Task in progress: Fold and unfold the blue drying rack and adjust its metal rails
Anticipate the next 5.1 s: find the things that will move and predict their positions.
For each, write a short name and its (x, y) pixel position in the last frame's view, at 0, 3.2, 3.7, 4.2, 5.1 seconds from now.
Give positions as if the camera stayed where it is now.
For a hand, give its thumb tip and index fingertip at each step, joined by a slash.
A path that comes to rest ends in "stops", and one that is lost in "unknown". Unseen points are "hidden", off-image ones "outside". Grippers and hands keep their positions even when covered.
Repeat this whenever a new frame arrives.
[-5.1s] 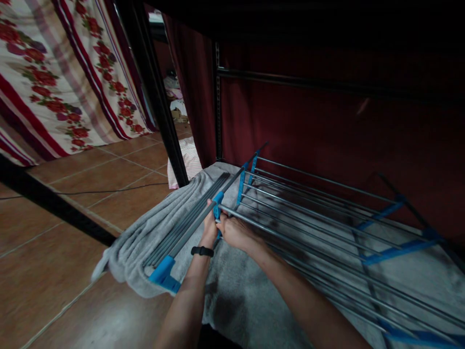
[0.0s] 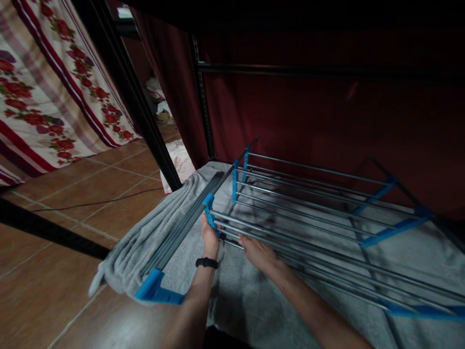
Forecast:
left hand: (202, 212)/(213, 222) (217, 212)/(213, 217) unknown
right hand: (241, 243)/(236, 236) (286, 259)/(289, 258) (293, 260)/(297, 259) stops

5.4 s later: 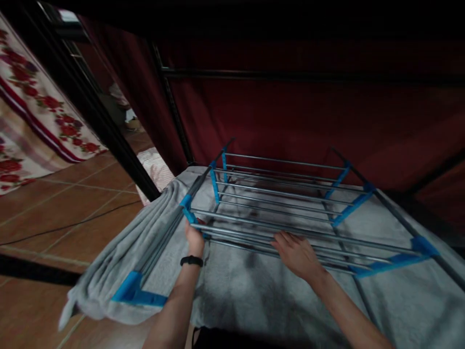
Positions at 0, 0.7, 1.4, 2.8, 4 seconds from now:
left hand: (194, 217)/(196, 223) (181, 214)/(197, 221) (180, 211)/(192, 220) unknown
right hand: (274, 242)/(276, 245) (275, 244)/(277, 246) (261, 228)/(259, 219) (253, 225)/(258, 225) (254, 226)/(257, 226)

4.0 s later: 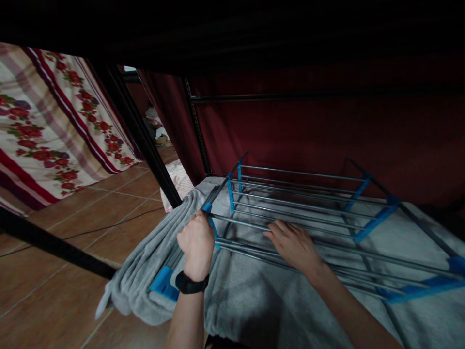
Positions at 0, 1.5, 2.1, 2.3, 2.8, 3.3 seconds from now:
left hand: (202, 220)/(203, 222) (210, 221)/(208, 222) (230, 241)/(231, 231) (217, 255)/(217, 249) (208, 221)/(219, 226) (207, 216)/(219, 227)
right hand: (269, 234)/(271, 234) (270, 235)/(273, 234) (276, 262)/(265, 251) (278, 264)/(270, 253) (274, 253)/(258, 244) (270, 249)/(258, 240)

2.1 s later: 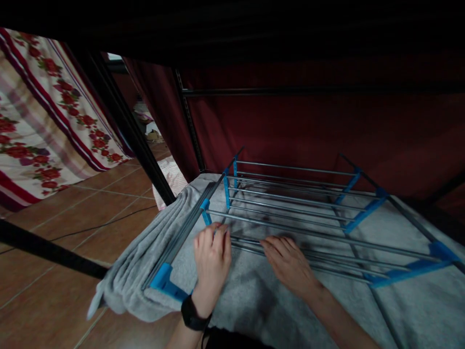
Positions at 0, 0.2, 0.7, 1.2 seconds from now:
left hand: (225, 236)/(226, 226) (212, 251)/(212, 244) (202, 216)/(214, 221) (202, 212)/(214, 222)
right hand: (271, 253)/(260, 244) (272, 256)/(264, 245) (269, 246)/(253, 238) (264, 242)/(253, 234)

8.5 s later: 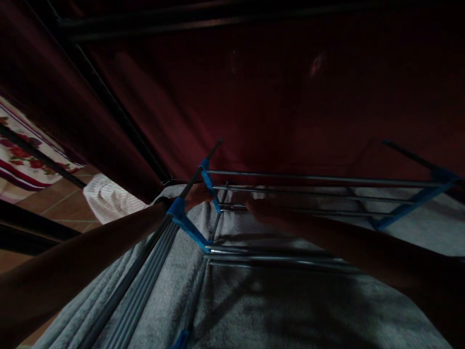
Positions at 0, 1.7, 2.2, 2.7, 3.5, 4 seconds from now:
blue drying rack with metal rails: (287, 257) (298, 257) (311, 261) (313, 265) (304, 262) (311, 272)
left hand: (220, 202)/(219, 197) (230, 204)/(224, 204) (230, 206)/(224, 206) (201, 227)/(205, 221) (194, 246)/(200, 240) (199, 245)/(205, 242)
right hand: (249, 207)/(245, 207) (248, 208)/(245, 206) (261, 223)/(258, 224) (274, 260)/(267, 266) (270, 289)/(260, 281) (261, 257)/(247, 249)

